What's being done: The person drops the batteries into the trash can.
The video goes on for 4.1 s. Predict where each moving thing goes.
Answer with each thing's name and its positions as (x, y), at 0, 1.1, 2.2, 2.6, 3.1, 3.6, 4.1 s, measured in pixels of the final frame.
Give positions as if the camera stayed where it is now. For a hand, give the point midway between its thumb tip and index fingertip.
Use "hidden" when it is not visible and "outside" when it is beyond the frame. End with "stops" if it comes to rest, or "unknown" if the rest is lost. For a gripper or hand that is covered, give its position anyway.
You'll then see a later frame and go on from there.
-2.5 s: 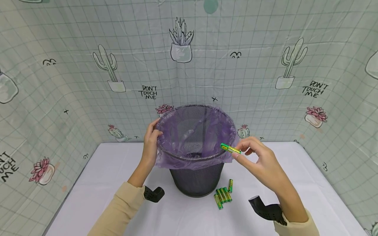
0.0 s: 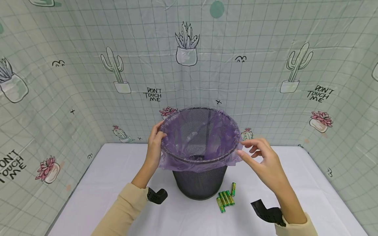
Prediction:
green and yellow battery: (233, 189) (233, 189) (235, 189) (237, 188) (239, 183) (246, 173) (246, 151)
right hand: (241, 148) (239, 182) (236, 191) (237, 190) (239, 185) (244, 174) (245, 153)

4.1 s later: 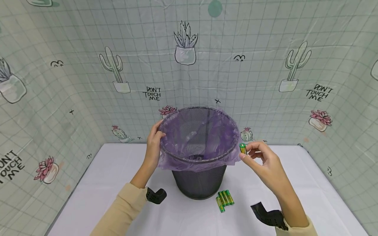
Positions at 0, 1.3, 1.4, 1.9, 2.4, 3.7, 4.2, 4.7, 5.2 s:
green and yellow battery: (243, 149) (225, 133) (225, 133) (223, 133) hidden hidden hidden hidden hidden
right hand: (243, 152) (228, 137) (227, 138) (226, 138) (232, 140) (232, 199) stops

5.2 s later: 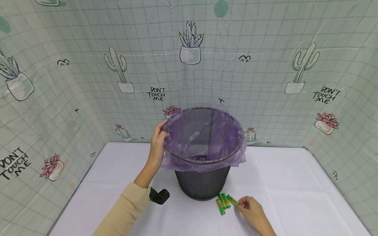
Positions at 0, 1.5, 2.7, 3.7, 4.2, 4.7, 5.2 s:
green and yellow battery: (233, 201) (245, 151) (236, 144) hidden hidden hidden hidden
right hand: (238, 203) (250, 146) (235, 142) (245, 172) (236, 196) (232, 205) (231, 205)

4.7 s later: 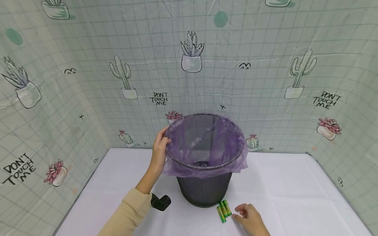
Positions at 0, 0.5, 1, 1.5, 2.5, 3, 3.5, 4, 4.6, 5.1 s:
green and yellow battery: (227, 208) (227, 208) (227, 208) (228, 207) (241, 192) (248, 176) (243, 157) (238, 148) hidden hidden
right hand: (235, 211) (234, 211) (233, 212) (232, 212) (247, 194) (256, 175) (250, 151) (242, 143) (240, 148) (245, 166)

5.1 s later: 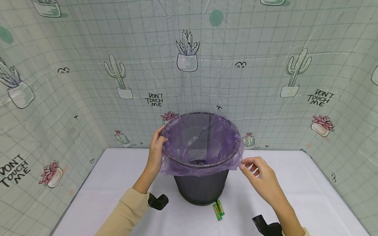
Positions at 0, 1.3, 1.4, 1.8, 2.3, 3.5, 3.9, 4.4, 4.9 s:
green and yellow battery: (220, 207) (220, 207) (220, 207) (220, 207) (220, 207) (235, 184) (239, 167) (227, 154) (220, 156)
right hand: (241, 164) (224, 211) (224, 211) (224, 211) (226, 210) (238, 181) (242, 164) (231, 150) (222, 151)

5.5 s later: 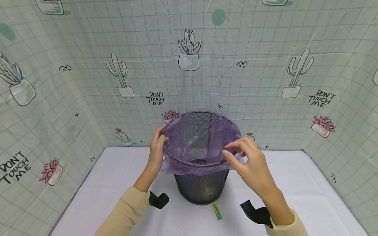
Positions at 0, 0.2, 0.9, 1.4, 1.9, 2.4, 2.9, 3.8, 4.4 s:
green and yellow battery: (217, 212) (217, 212) (217, 212) (217, 212) (217, 212) (217, 213) (223, 199) (246, 177) (240, 162)
right hand: (227, 152) (231, 157) (228, 189) (223, 211) (222, 214) (223, 215) (228, 201) (248, 171) (243, 155)

